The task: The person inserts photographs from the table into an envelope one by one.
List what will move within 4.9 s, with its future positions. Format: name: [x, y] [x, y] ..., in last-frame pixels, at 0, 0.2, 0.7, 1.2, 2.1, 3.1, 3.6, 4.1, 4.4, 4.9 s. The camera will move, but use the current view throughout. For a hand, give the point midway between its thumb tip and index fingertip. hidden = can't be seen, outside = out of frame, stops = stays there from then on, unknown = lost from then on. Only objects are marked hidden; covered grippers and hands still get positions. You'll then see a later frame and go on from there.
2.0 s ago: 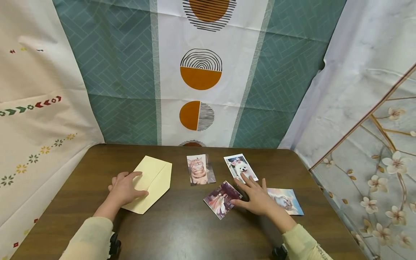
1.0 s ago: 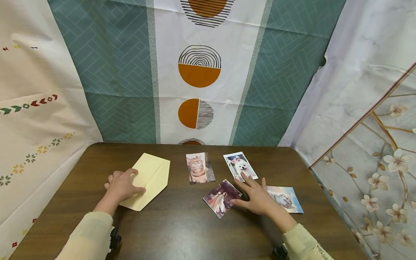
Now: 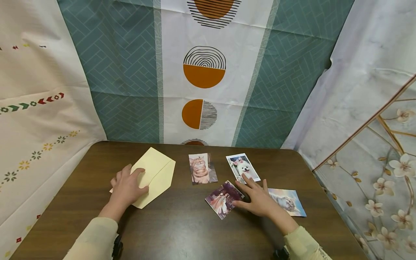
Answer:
pale yellow envelope: [147, 178] [147, 178] [148, 177] [148, 175] [153, 173] [163, 174] stops
left hand: [143, 179] [143, 179] [143, 179] [144, 178] [150, 176] [162, 178] stops

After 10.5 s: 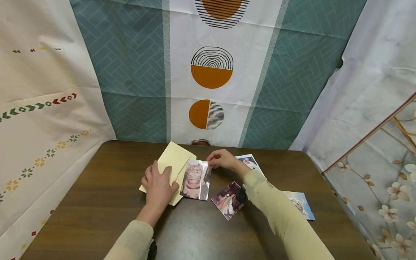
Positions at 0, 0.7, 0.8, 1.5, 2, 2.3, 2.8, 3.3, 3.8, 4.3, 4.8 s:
pale yellow envelope: [170, 173] [172, 172] [173, 172] [175, 171] [176, 170] [176, 170] [178, 170] [180, 169] stops
orange cat photo: [196, 179] [192, 174] [192, 173] [190, 171] [191, 171] [191, 169] [191, 168] [192, 168] [192, 169] [191, 165] [192, 166]
left hand: [170, 176] [174, 175] [174, 175] [176, 174] [175, 173] [176, 172] [177, 171] [179, 169] [179, 169] [180, 167] [182, 167]
right hand: [206, 163] [204, 158] [203, 157] [199, 154] [200, 155] [199, 154] [198, 153] [197, 153] [197, 156] [195, 152] [195, 153]

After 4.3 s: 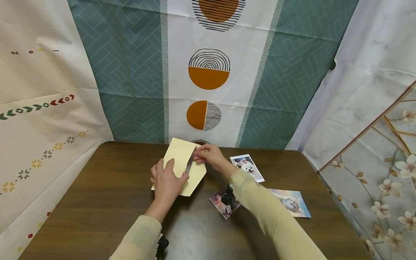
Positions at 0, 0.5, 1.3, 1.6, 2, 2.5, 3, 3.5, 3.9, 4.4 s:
right hand: [193, 153] [192, 153] [201, 153] [210, 156] [222, 162] [230, 181] [226, 190] [220, 190] [230, 186] [230, 197]

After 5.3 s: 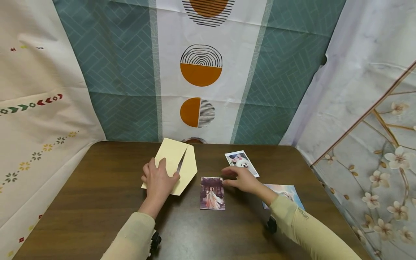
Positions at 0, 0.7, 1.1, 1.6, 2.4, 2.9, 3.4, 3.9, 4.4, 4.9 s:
purple photo of a woman in a gown: [213, 194] [213, 193] [212, 193] [211, 193] [213, 188] [210, 178] [201, 173] [199, 172] [198, 170] [193, 165]
right hand: [220, 178] [219, 179] [217, 181] [216, 182] [220, 173] [219, 162] [210, 158] [206, 156] [204, 155] [201, 150]

